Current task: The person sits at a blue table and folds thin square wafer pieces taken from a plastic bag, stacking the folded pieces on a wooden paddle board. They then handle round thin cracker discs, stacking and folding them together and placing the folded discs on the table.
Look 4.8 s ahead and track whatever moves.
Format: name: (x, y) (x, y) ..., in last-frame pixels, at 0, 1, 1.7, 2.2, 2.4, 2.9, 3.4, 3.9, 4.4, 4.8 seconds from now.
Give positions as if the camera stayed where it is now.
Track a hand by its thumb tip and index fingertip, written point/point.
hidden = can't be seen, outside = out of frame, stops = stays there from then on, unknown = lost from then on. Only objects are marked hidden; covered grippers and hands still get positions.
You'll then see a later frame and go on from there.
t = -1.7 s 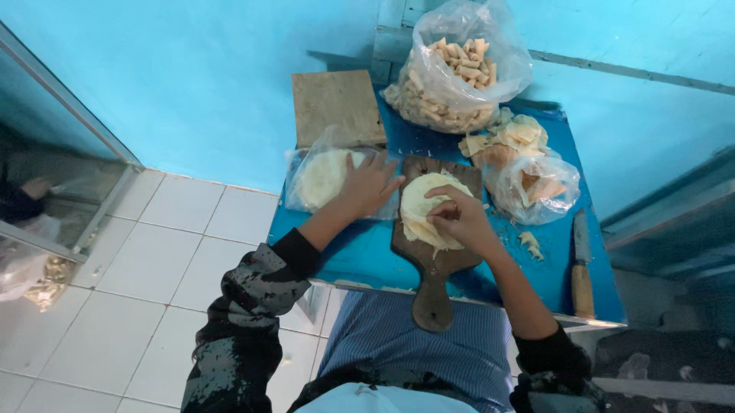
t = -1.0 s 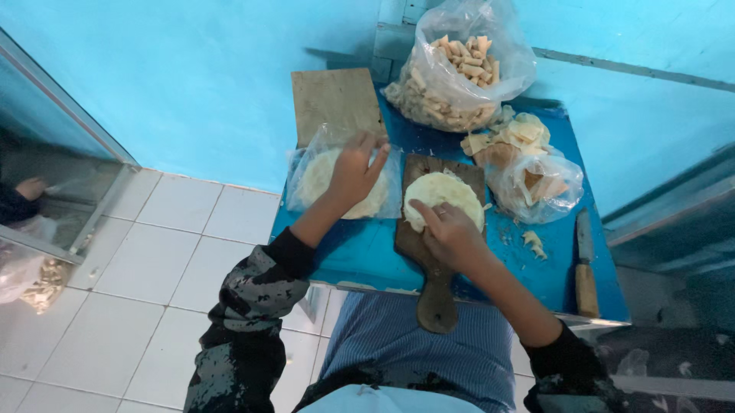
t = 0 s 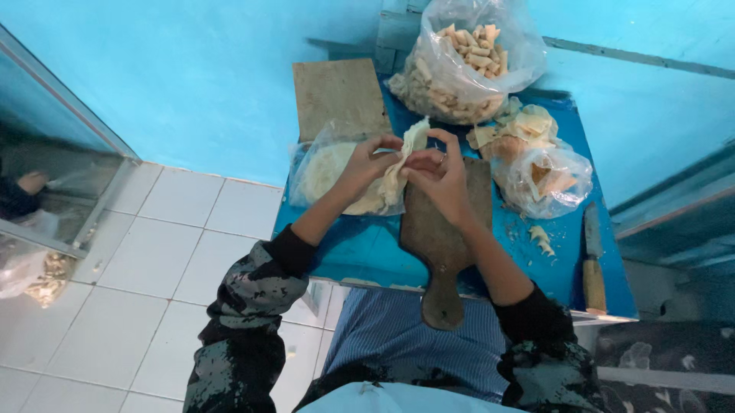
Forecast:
stack of thin round wrappers: (403, 161) (400, 165) (395, 169) (389, 174) (385, 181) (375, 182) (374, 185) (374, 151) (387, 167) (375, 171)
left hand: (396, 156)/(400, 145) (398, 162)/(392, 155) (396, 162)/(390, 148) (389, 162)/(386, 153) (394, 161)/(388, 146) (381, 158)/(377, 141) (378, 156)/(367, 145) (361, 126)/(355, 130) (389, 154)/(386, 144) (385, 164)/(381, 140)
right hand: (405, 174)/(426, 132) (410, 168)/(429, 137) (404, 166)/(420, 132) (405, 165)/(423, 129) (403, 165)/(417, 133) (398, 175)/(414, 137) (402, 173)/(414, 137) (426, 175)/(429, 137) (407, 165)/(421, 131) (394, 171)/(407, 139)

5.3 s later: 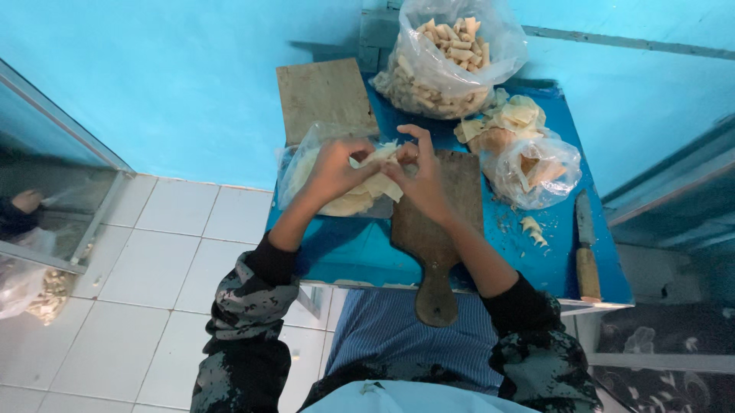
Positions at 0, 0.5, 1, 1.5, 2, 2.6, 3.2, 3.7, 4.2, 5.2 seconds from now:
stack of thin round wrappers: (371, 177) (355, 171) (361, 187) (359, 182) (353, 176) (353, 189) (375, 184) (369, 179) (363, 182) (367, 187)
left hand: (377, 163)/(369, 158) (352, 152)/(342, 146) (377, 184)/(363, 168) (372, 165)/(364, 154) (347, 140)/(339, 138) (377, 179)/(359, 156) (379, 160)/(376, 156) (357, 161)/(351, 148) (351, 163)/(337, 142) (368, 162)/(356, 153)
right hand: (384, 166)/(402, 129) (383, 175)/(396, 136) (377, 173)/(396, 133) (384, 164)/(404, 135) (380, 180)/(388, 149) (379, 165)/(391, 131) (383, 163)/(399, 133) (390, 164)/(397, 136) (391, 178)/(399, 140) (387, 179)/(400, 139)

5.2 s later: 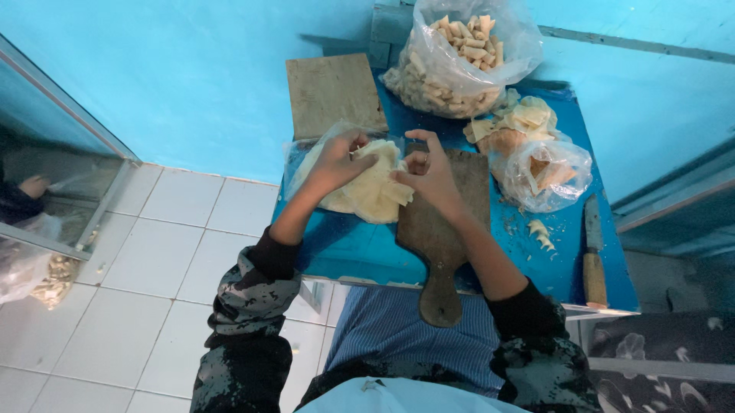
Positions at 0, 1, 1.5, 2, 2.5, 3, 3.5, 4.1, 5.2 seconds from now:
thin round wrapper with holes: hidden hidden hidden hidden hidden hidden (386, 174) (376, 155) (458, 178)
left hand: (374, 159)/(363, 149) (375, 182)/(367, 142) (370, 181)/(364, 143) (375, 159)/(365, 143) (368, 147)/(365, 142) (368, 208)/(374, 151) (375, 214)/(384, 153) (379, 213)/(377, 152) (452, 173)/(454, 161)
right hand: (393, 177)/(408, 136) (382, 189)/(382, 152) (395, 180)/(397, 141) (392, 199)/(386, 153) (405, 188)/(403, 136) (381, 208)/(375, 155) (395, 173)/(365, 132) (389, 154)/(346, 110) (490, 178)/(500, 147)

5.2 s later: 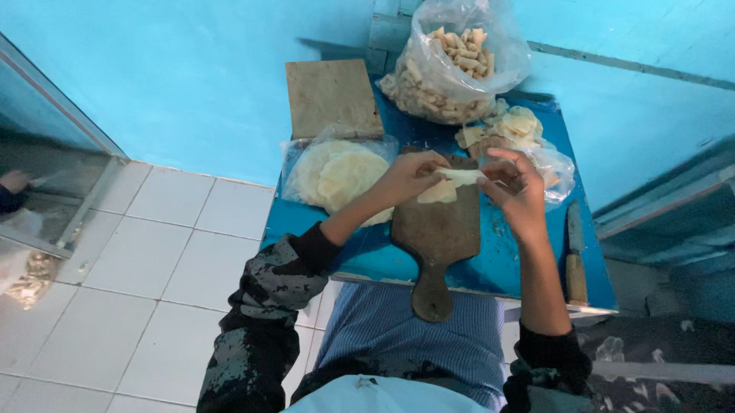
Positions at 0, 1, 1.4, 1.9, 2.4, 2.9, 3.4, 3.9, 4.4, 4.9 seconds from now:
stack of thin round wrappers: (356, 184) (356, 184) (356, 184) (355, 188) (357, 188) (356, 187) (356, 181) (423, 149) (504, 161) (440, 176)
thin round wrapper with holes: (449, 182) (438, 212) stops
flat clear plastic wrapper bag: (333, 173) (333, 173) (333, 173) (333, 173) (333, 173) (333, 173) (333, 173) (340, 172) (338, 219) (342, 221)
left hand: (443, 177)/(446, 166) (415, 178)/(409, 176) (406, 161)/(400, 148) (323, 203)/(314, 203) (343, 215)/(327, 209) (349, 214)/(332, 215) (360, 202)/(341, 196) (343, 130)/(331, 109) (305, 309)/(312, 298) (350, 293)/(369, 271)
right hand: (480, 183)/(490, 154) (459, 186)/(463, 161) (447, 204)/(456, 168) (384, 223)/(380, 188) (367, 211)/(351, 173) (371, 197)/(365, 162) (353, 217)/(350, 170) (441, 140)/(480, 95) (522, 149)/(585, 111) (460, 162)/(503, 114)

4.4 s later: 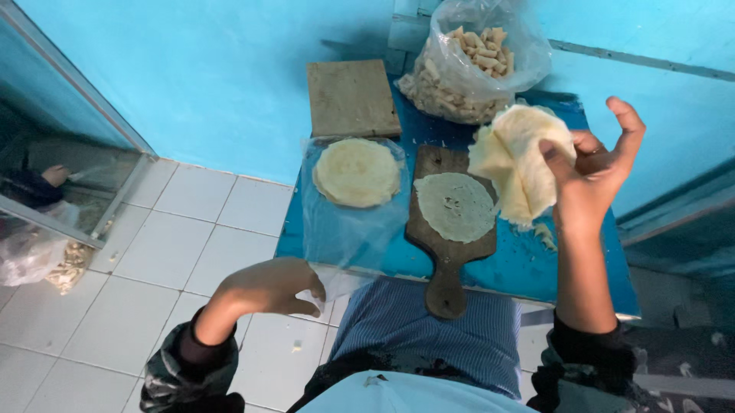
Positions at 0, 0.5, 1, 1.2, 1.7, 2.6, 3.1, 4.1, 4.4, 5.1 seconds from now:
stack of thin round wrappers: (523, 161) (456, 175) (374, 239) (375, 240) (374, 243) (367, 243) (367, 243) (371, 243) stops
thin round wrapper: hidden hidden hidden hidden (362, 239) (432, 270) (483, 160) (454, 207) stops
left hand: (320, 303)/(327, 293) (364, 289)/(383, 268) (340, 283)/(336, 271) (342, 282)/(337, 273) (372, 289)/(362, 263) (413, 274)/(411, 229) (449, 164)/(443, 155) (341, 230)/(343, 221) (345, 261)/(342, 239) (360, 261)/(339, 210)
right hand: (542, 149)/(608, 110) (476, 162)/(522, 113) (365, 288)/(350, 241) (365, 282)/(352, 241) (380, 251)/(373, 221) (470, 242)/(460, 209) (508, 176)/(524, 151) (382, 286)/(368, 262) (377, 270)/(362, 250) (368, 257)/(362, 215)

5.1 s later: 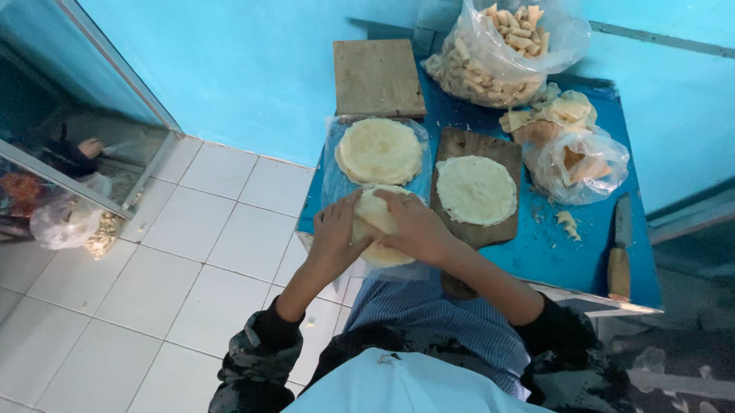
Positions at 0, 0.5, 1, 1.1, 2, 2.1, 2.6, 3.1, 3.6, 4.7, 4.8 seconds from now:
thin round wrapper: (379, 209) (416, 188) (475, 170) (435, 232) (471, 262) (467, 265) (470, 261) (455, 275) (463, 269) (458, 271) (449, 275)
left hand: (376, 242)/(359, 190) (377, 242)/(360, 192) (409, 239)/(414, 215) (417, 237)/(439, 230) (476, 269)/(473, 257) (471, 264)/(470, 257) (463, 277)/(463, 271) (464, 282)/(458, 260) (458, 275)/(449, 266) (446, 273)/(449, 261) (449, 275)/(452, 264)
right hand: (385, 238)/(381, 196) (426, 180)/(433, 143) (476, 195)/(491, 161) (452, 249)/(456, 214) (484, 269)/(518, 245) (485, 268)/(518, 245) (484, 268)/(514, 238) (468, 281)/(502, 257) (477, 274)/(503, 247) (468, 276)/(499, 257) (463, 280)/(494, 262)

